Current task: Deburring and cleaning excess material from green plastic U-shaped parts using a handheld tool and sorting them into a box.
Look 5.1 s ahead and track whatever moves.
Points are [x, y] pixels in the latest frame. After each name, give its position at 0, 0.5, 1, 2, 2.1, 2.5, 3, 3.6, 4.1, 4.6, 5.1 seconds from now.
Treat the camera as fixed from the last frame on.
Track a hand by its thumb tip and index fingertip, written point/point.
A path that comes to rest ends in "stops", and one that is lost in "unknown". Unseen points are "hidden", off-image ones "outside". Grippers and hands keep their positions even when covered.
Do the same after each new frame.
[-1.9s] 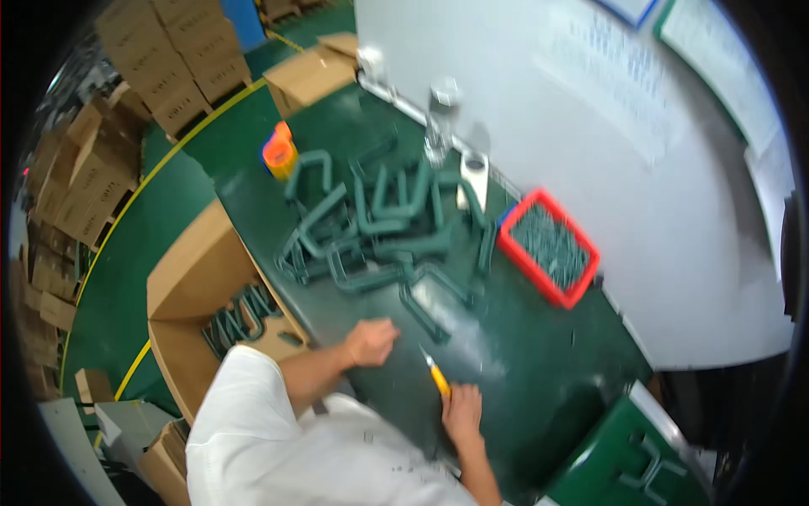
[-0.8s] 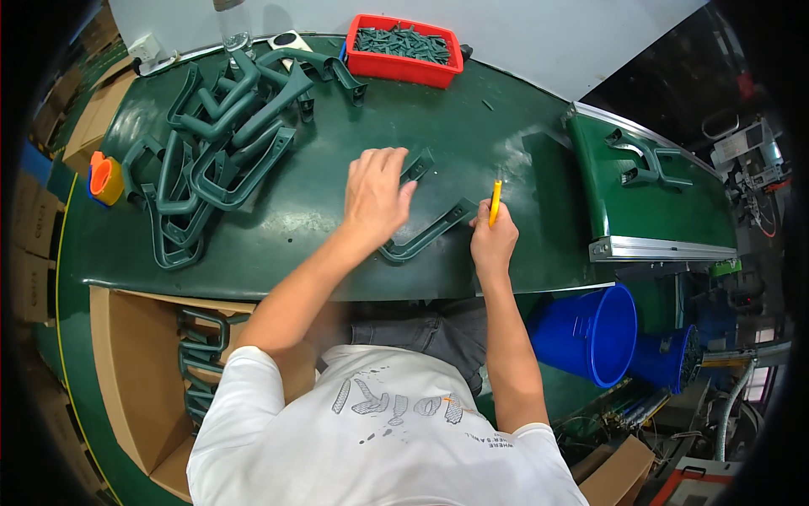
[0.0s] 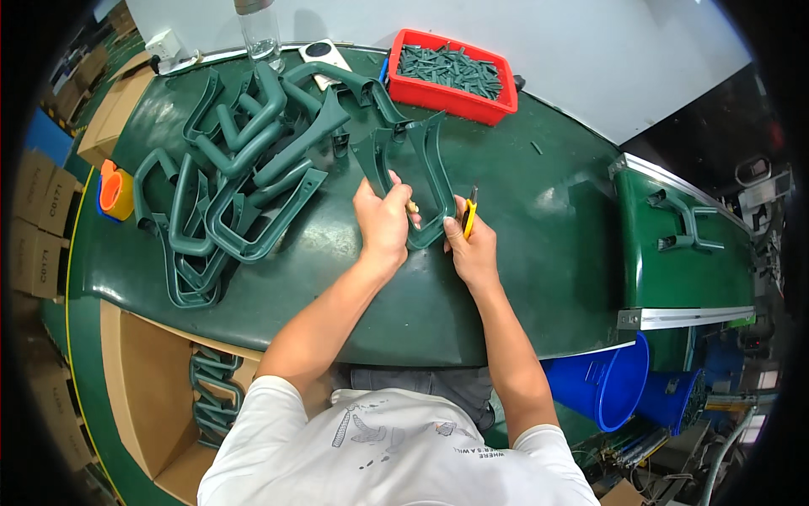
yellow utility knife: [470, 216] [484, 204] [501, 244] [478, 211] [492, 217] [482, 221] [462, 225] [468, 223] [488, 232] [476, 242] [473, 242]
green plastic U-shaped part: [411, 183] [435, 195] [387, 176] [438, 200] [390, 138] [384, 139] [391, 141] [400, 146] [401, 166] [364, 146] [373, 150]
left hand: [405, 186]/[397, 181] [429, 223]/[426, 222] [394, 205]/[387, 204] [423, 207]/[429, 185] [428, 203]/[411, 183] [418, 197]/[407, 178] [417, 201]/[408, 189] [421, 208]/[412, 194] [448, 243]/[443, 213] [424, 226]/[404, 185] [429, 228]/[408, 188]
right hand: [444, 218]/[449, 203] [464, 199]/[452, 200] [466, 232]/[460, 235] [461, 220]/[438, 229] [485, 208]/[457, 210] [469, 225]/[471, 206] [463, 231]/[465, 219] [467, 227]/[470, 220] [467, 232]/[461, 237] [464, 242]/[468, 243] [462, 244]/[468, 247]

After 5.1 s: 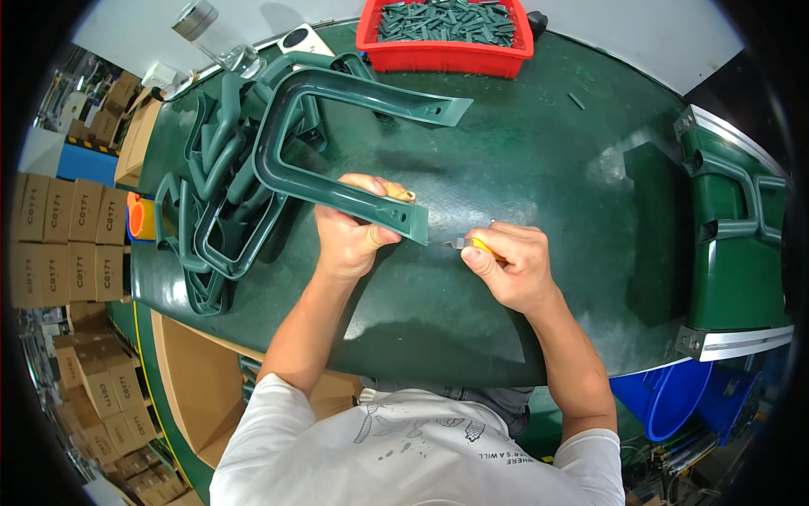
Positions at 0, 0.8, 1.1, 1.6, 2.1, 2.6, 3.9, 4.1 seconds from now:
yellow utility knife: [479, 245] [499, 211] [471, 255] [462, 269] [534, 200] [528, 201] [542, 234] [542, 233]
green plastic U-shaped part: [341, 145] [373, 160] [355, 150] [354, 152] [370, 153] [378, 159] [389, 171] [388, 171]
left hand: [401, 240]/[380, 187] [424, 277]/[409, 212] [403, 254]/[394, 197] [405, 251]/[392, 195] [408, 254]/[400, 200] [415, 269]/[407, 211] [407, 292]/[402, 224] [407, 292]/[402, 224]
right hand: [460, 250]/[475, 250] [487, 214]/[491, 217] [472, 244]/[468, 265] [461, 265]/[468, 284] [517, 197]/[522, 185] [511, 196]/[517, 184] [542, 187]/[525, 229] [542, 188]/[525, 231]

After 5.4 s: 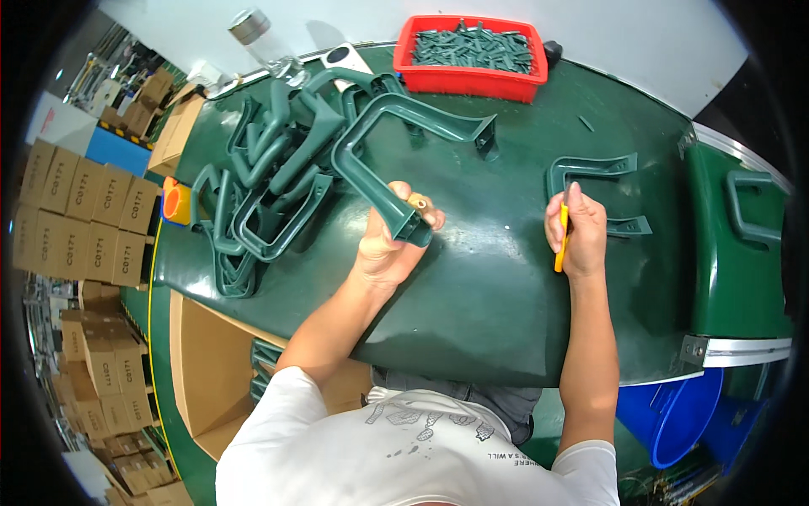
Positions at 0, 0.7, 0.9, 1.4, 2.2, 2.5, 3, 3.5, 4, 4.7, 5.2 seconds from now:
yellow utility knife: [562, 233] [573, 226] [579, 223] [593, 211] [587, 216] [588, 215] [582, 226] [587, 212] [505, 271] [491, 216] [481, 221]
green plastic U-shaped part: [392, 154] [129, 341] [198, 373] [285, 379] [325, 349] [324, 348] [321, 349] hidden hidden hidden hidden
green plastic U-shaped part: [592, 192] [592, 192] [592, 192] [592, 192] [592, 192] [592, 192] [592, 192] [578, 182] [468, 220] [408, 189] [403, 187]
left hand: [390, 249]/[402, 193] [169, 346]/[161, 331] [209, 362]/[214, 368] [308, 373]/[311, 380] [319, 357]/[323, 369] [320, 356]/[322, 366] [317, 358]/[318, 367] [243, 353]/[249, 359] [380, 213]/[393, 223] [373, 189]/[377, 192] [381, 203]/[379, 199]
right hand: [577, 184]/[551, 212] [590, 173]/[568, 194] [597, 168]/[573, 188] [609, 165]/[583, 180] [604, 169]/[576, 185] [606, 168]/[577, 185] [601, 175]/[574, 192] [569, 212]/[583, 203] [484, 279]/[482, 245] [458, 204]/[469, 189] [458, 190]/[461, 191]

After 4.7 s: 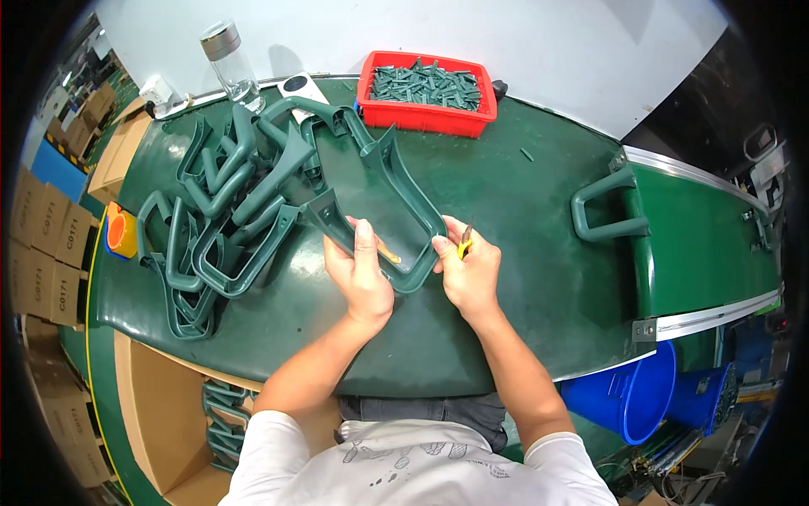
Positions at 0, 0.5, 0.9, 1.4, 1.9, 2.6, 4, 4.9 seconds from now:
yellow utility knife: [465, 245] [456, 250] [455, 282] [578, 193] [461, 268] [463, 248] [472, 254] [460, 261]
green plastic U-shaped part: [386, 221] [382, 220] [392, 212] [406, 225] [411, 213] [368, 171] [352, 177] [353, 186]
left hand: [358, 221]/[361, 224] [371, 236]/[367, 232] [379, 246]/[372, 236] [369, 216]/[373, 209] [394, 219]/[388, 176] [421, 251]/[410, 223] [414, 258]/[404, 224] [412, 272]/[402, 228]
right hand: [434, 236]/[441, 221] [434, 222]/[434, 223] [434, 242]/[435, 258] [561, 146]/[566, 127] [431, 242]/[423, 249] [455, 252]/[463, 241] [460, 254]/[463, 250] [453, 262]/[458, 258]

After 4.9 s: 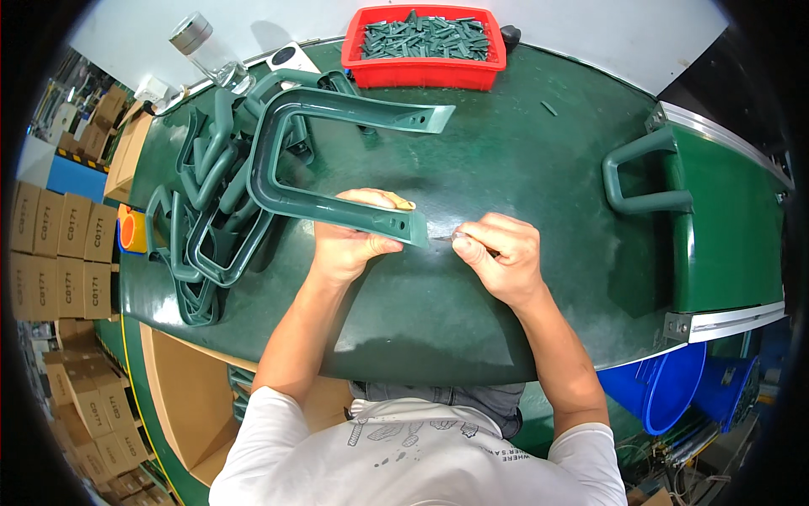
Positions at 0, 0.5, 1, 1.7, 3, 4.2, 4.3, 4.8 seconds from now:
yellow utility knife: [463, 239] [471, 216] [451, 260] [511, 192] [538, 240] [473, 239] [479, 232] [544, 229]
green plastic U-shaped part: [331, 162] [354, 169] [344, 164] [371, 172] [386, 187] [355, 160] [356, 164] [303, 181]
left hand: [402, 255]/[390, 204] [420, 275]/[414, 227] [406, 267]/[399, 215] [418, 284]/[415, 230] [411, 302]/[418, 248] [409, 242]/[405, 208] [399, 233]/[399, 203] [311, 278]/[339, 221]
right hand: [452, 241]/[461, 236] [467, 218]/[470, 215] [452, 256]/[461, 277] [506, 195]/[509, 187] [539, 184]/[517, 222] [479, 235]/[484, 262] [485, 226]/[486, 256] [563, 170]/[535, 197]

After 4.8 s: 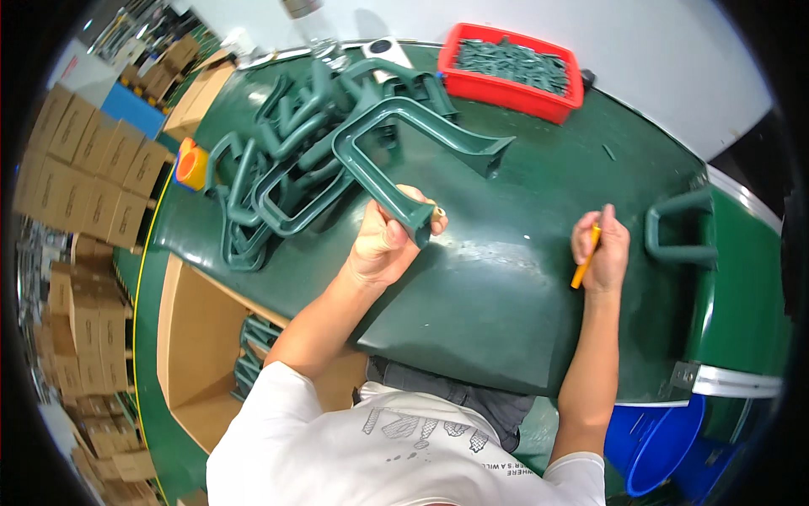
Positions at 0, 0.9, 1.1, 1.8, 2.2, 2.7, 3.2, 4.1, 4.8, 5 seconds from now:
yellow utility knife: [587, 256] [623, 243] [625, 244] [588, 244] [642, 223] [607, 267] [542, 246] [500, 218] [528, 227] [523, 224]
green plastic U-shaped part: [402, 154] [284, 385] [292, 386] hidden hidden hidden hidden hidden [262, 400] [262, 400]
green plastic U-shaped part: [676, 231] [676, 231] [676, 231] [676, 231] [677, 219] [566, 203] [463, 209] [454, 206] [451, 198] [447, 196]
left hand: [388, 238]/[422, 199] [313, 397]/[311, 403] [308, 410]/[305, 408] [288, 385]/[287, 378] [240, 324]/[244, 317] [490, 238]/[503, 235] [436, 187]/[437, 191] [414, 196]/[408, 204] [437, 182]/[436, 183] [432, 178]/[433, 180]
right hand: [612, 207]/[584, 226] [643, 201]/[625, 211] [646, 202]/[627, 210] [580, 208]/[576, 204] [636, 230]/[649, 231] [597, 245]/[586, 220] [505, 244]/[521, 218] [479, 216]/[487, 200] [506, 217]/[511, 198] [505, 217]/[511, 197]

